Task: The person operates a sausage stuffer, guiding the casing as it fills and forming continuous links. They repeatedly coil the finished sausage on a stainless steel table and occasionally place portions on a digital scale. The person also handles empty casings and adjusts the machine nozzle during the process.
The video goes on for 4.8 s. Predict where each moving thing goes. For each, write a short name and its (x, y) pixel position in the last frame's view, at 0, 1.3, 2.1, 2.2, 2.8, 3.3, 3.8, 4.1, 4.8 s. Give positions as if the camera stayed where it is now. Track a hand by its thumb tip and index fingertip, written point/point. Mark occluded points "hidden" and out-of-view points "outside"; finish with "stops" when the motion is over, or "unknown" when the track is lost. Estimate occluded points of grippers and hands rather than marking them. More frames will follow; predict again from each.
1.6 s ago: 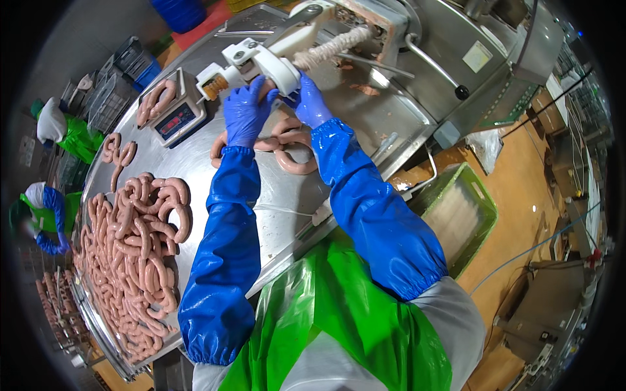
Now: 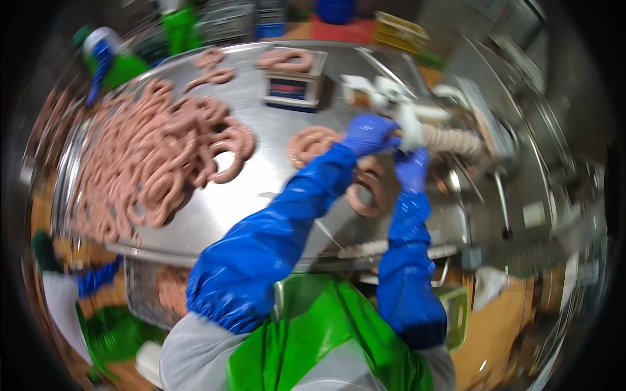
long chain of sausage links: (328, 156) (355, 167) (324, 151) (323, 150) (324, 151) (332, 149) (357, 167) stops
right hand: (403, 147)/(408, 136) (417, 146)/(410, 137) (432, 142)/(422, 134) (434, 144)/(423, 135) (433, 147)/(423, 138) (431, 147)/(423, 138) (427, 145)/(421, 138) (474, 157)/(465, 151) (469, 155)/(463, 151)

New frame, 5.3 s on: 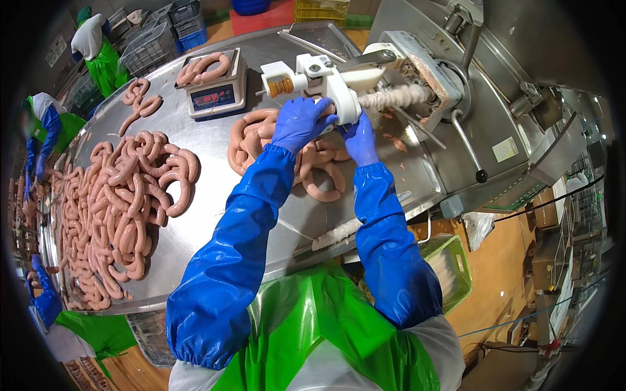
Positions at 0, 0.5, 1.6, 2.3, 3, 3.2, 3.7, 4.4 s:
long chain of sausage links: (296, 158) (297, 156) (298, 158) (257, 149) (259, 145) (266, 141) (264, 140) (262, 143)
right hand: (357, 106)/(348, 101) (397, 111)/(387, 105) (405, 106)/(396, 103) (360, 107)/(349, 101) (404, 113)/(394, 107) (411, 104)/(401, 100) (423, 100)/(415, 99) (370, 112)/(359, 107)

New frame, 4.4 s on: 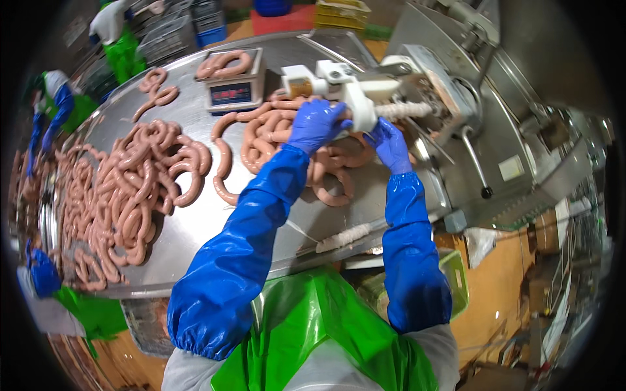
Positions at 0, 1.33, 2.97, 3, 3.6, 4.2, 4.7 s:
long chain of sausage links: (279, 142) (278, 139) (309, 169) (309, 169) (314, 171) (311, 174) (309, 178)
right hand: (386, 123)/(376, 117) (376, 122)/(367, 115) (373, 122)/(364, 115) (373, 122)/(364, 115) (424, 120)/(418, 115) (432, 117)/(424, 114) (412, 123)/(405, 119)

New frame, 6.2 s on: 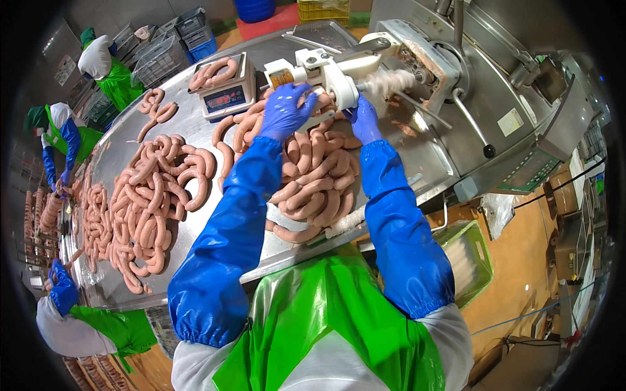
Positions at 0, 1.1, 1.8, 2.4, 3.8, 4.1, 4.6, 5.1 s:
left hand: (312, 98)/(307, 91) (331, 103)/(324, 91) (335, 105)/(326, 94) (335, 104)/(328, 96) (337, 105)/(327, 92) (335, 105)/(327, 94) (333, 105)/(327, 92) (333, 99)/(325, 81)
right hand: (357, 91)/(348, 89) (360, 94)/(349, 91) (360, 95)/(350, 92) (413, 83)/(407, 81) (414, 87)/(405, 85) (367, 97)/(358, 92) (357, 96)/(348, 91) (400, 91)/(389, 89)

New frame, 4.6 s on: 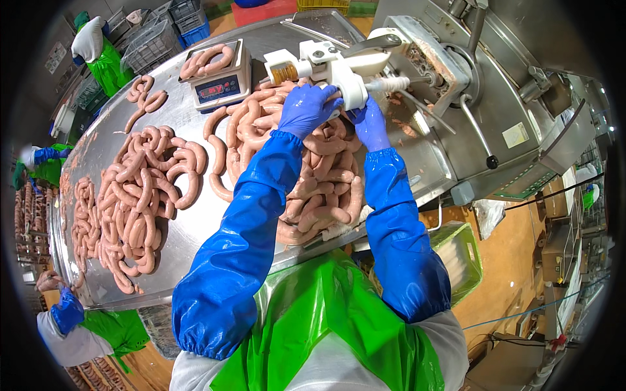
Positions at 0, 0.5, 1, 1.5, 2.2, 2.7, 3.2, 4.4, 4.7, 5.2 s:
long chain of sausage links: (305, 166) (307, 166) (307, 166) (305, 165) (312, 161) (300, 163) (286, 163) (229, 170) (180, 195) (144, 203)
left hand: (339, 104)/(334, 89) (340, 97)/(333, 77) (341, 102)/(335, 83) (339, 104)/(332, 89) (339, 104)/(330, 93) (332, 104)/(329, 92) (267, 120)/(268, 119) (295, 237)/(299, 228) (227, 270)/(225, 255) (154, 265)/(155, 254)
right hand: (363, 95)/(355, 88) (408, 92)/(396, 89) (370, 93)/(360, 88) (364, 92)/(353, 87) (415, 88)/(410, 85) (395, 147)/(384, 142) (396, 159)/(389, 152) (264, 129)/(266, 128) (209, 168)/(226, 150) (153, 198)/(183, 177)

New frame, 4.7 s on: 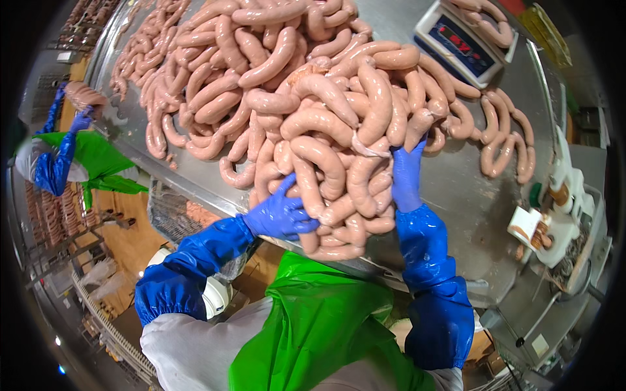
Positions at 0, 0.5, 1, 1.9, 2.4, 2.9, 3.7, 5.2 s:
long chain of sausage links: (337, 137) (260, 82) (259, 38) (346, 125) stops
metal rod with white casing: hidden hidden hidden (442, 291) (439, 290) (440, 295) (454, 291) (492, 273)
left hand: (305, 235)/(319, 224) (211, 150)/(222, 140) (349, 164)/(362, 148) (397, 275)/(408, 257) (394, 262)/(406, 244) (397, 271)/(411, 253) (410, 262)/(412, 245) (419, 250)/(409, 227)
right hand: (397, 131)/(419, 120) (274, 79)/(333, 83) (396, 110)/(380, 96) (457, 280)/(461, 274) (442, 278)/(462, 258) (435, 278)/(457, 255) (464, 280)/(473, 270) (492, 225)/(497, 208)

